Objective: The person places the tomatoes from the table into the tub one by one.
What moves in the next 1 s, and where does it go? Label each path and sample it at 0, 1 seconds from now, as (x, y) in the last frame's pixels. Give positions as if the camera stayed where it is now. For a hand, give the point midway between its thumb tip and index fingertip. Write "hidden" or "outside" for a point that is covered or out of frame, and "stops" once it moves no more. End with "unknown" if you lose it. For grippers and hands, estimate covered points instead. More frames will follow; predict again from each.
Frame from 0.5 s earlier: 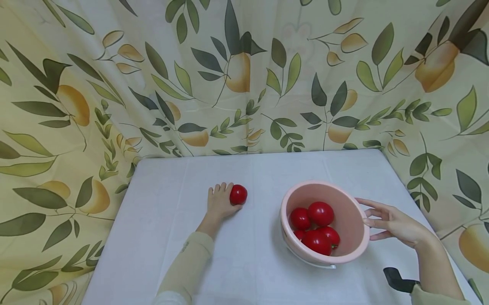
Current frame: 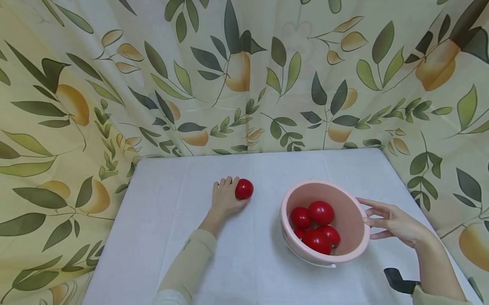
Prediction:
red tomato: (244, 189) (302, 192)
left hand: (252, 189) (306, 189)

